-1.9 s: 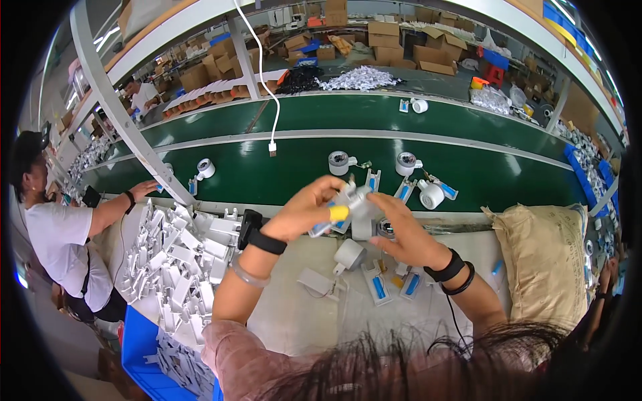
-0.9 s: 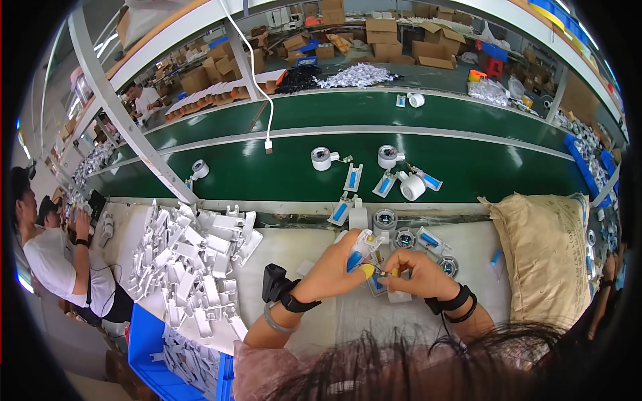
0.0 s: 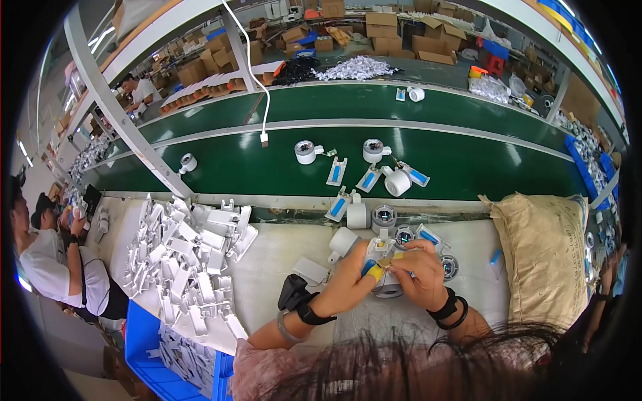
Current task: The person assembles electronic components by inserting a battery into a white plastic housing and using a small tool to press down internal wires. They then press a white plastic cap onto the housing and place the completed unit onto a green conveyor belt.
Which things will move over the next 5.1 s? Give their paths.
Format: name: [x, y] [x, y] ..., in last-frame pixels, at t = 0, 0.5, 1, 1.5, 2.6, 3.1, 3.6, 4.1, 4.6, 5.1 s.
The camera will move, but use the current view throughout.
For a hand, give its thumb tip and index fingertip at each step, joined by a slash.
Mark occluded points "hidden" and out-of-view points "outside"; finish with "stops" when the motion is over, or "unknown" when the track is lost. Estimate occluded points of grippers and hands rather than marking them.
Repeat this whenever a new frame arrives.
white fan assembly with blue battery: [378, 259] [377, 261] [378, 261] [380, 260] [426, 177] [418, 147] stops
white fan assembly with blue battery: [315, 153] [315, 153] [315, 153] [315, 153] [282, 154] [271, 157] [350, 208] [378, 281] [382, 246] [379, 249]
left hand: [374, 272]/[379, 244] [376, 278]/[381, 246] [375, 279]/[383, 252] [379, 271]/[385, 254] [300, 175]/[288, 168] [284, 166]/[279, 168] [329, 223]/[340, 201] [340, 300]/[357, 277] [369, 259]/[375, 231] [373, 252]/[379, 235]
right hand: [392, 270]/[393, 265] [395, 269]/[395, 265] [394, 268]/[395, 263] [393, 269]/[393, 265] [441, 167]/[444, 165] [417, 218]/[421, 209] [386, 250]/[386, 224] [385, 292]/[377, 287] [386, 281]/[385, 280] [398, 249]/[402, 244]

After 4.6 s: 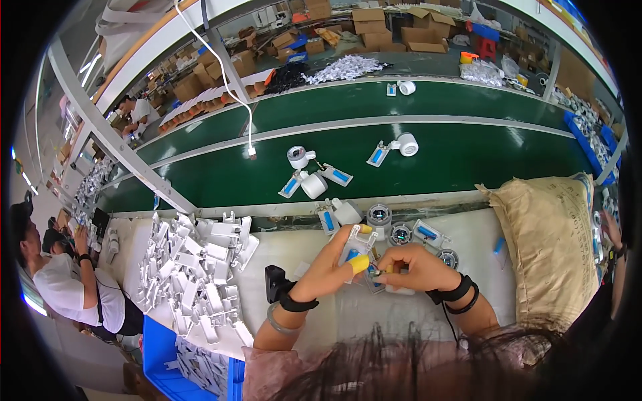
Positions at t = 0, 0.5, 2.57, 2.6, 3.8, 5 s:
white fan assembly with blue battery: [359, 249] [366, 251] [374, 254] [373, 254] [397, 157] [397, 157]
white fan assembly with blue battery: [319, 182] [319, 182] [319, 182] [319, 182] [319, 182] [272, 172]
white fan assembly with blue battery: [341, 214] [341, 214] [341, 214] [341, 214] [354, 184] [351, 162]
left hand: [365, 259]/[369, 231] [370, 252]/[376, 234] [372, 257]/[378, 248] [372, 256]/[377, 248] [350, 165]/[353, 156] [265, 160]/[265, 154]
right hand: [384, 280]/[383, 278] [394, 247]/[396, 242] [387, 257]/[387, 254] [387, 257]/[386, 255] [535, 253]/[475, 332] [541, 265]/[488, 331]

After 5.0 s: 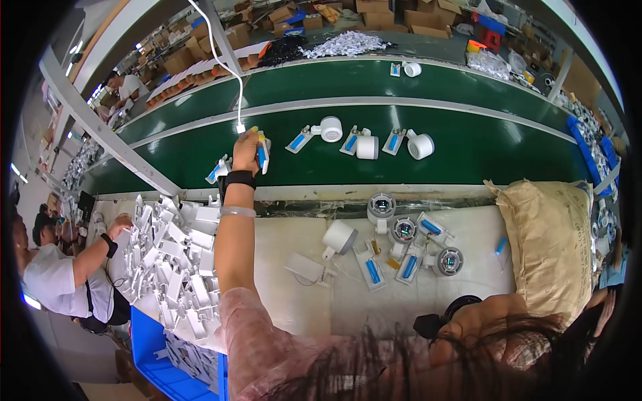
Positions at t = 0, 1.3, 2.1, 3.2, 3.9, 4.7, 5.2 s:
white fan assembly with blue battery: [261, 155] [381, 272] [364, 278] [365, 289] [365, 293] [363, 295] [361, 299]
left hand: [251, 139]/[251, 132] [367, 272]/[366, 242] [357, 268]/[360, 241] [372, 273]/[373, 241] [370, 279]/[376, 250] stops
right hand: [560, 287]/[503, 349] [395, 277]/[385, 272] [394, 273]/[387, 273] [389, 265]/[389, 261] stops

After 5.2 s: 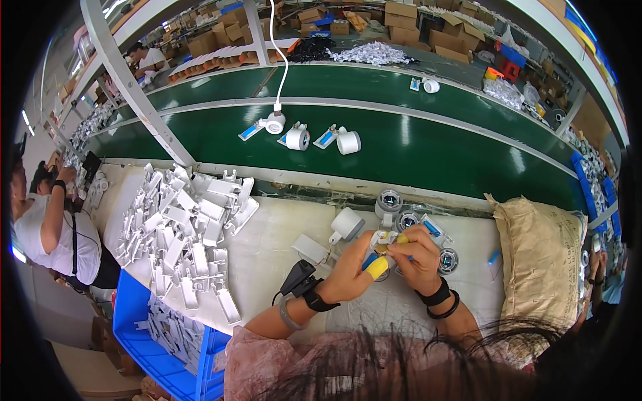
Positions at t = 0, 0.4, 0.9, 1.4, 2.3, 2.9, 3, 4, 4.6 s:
white fan assembly with blue battery: [379, 250] [378, 250] [372, 257] [410, 175] [415, 148] stops
white fan assembly with blue battery: [340, 232] [340, 232] [340, 232] [336, 241] [348, 250] [380, 231] [380, 231] [381, 237] [383, 241]
left hand: [377, 262]/[385, 239] [377, 257]/[383, 240] [369, 247]/[375, 233] [315, 267]/[326, 241] [335, 265]/[336, 243] [383, 245]/[392, 223] [383, 242]/[393, 223] [378, 248]/[385, 219] [380, 252]/[389, 228]
right hand: [389, 253]/[392, 248] [389, 252]/[391, 248] [385, 249]/[389, 244] [426, 173]/[428, 163] [361, 269]/[353, 259] [393, 257]/[397, 248] [395, 251]/[400, 242] stops

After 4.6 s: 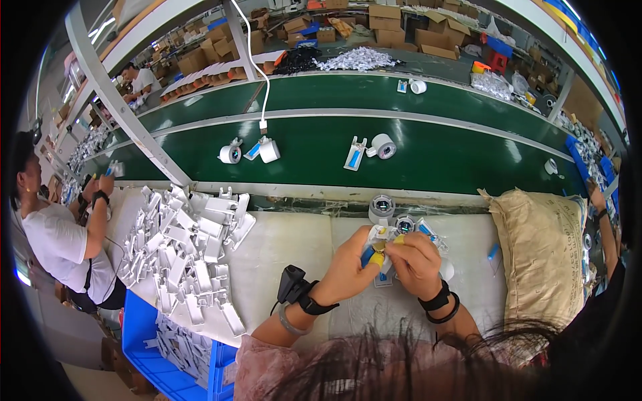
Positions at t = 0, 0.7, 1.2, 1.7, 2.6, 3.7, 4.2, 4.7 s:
white fan assembly with blue battery: [377, 246] [382, 246] [383, 250] [405, 176] [319, 166] stops
white fan assembly with blue battery: [381, 211] [381, 211] [381, 211] [381, 211] [366, 234] [345, 257] [355, 257] [352, 255]
left hand: [375, 257]/[382, 233] [379, 253]/[383, 231] [373, 250]/[382, 234] [388, 167]/[393, 161] [343, 262]/[349, 237] [347, 263]/[343, 244] [359, 264]/[359, 247] [351, 263]/[350, 237]
right hand: [391, 252]/[390, 247] [392, 249]/[393, 244] [390, 252]/[391, 247] [413, 233]/[415, 228] [381, 261]/[378, 248] [370, 269]/[370, 263] [373, 258]/[375, 255] [370, 264]/[369, 256]

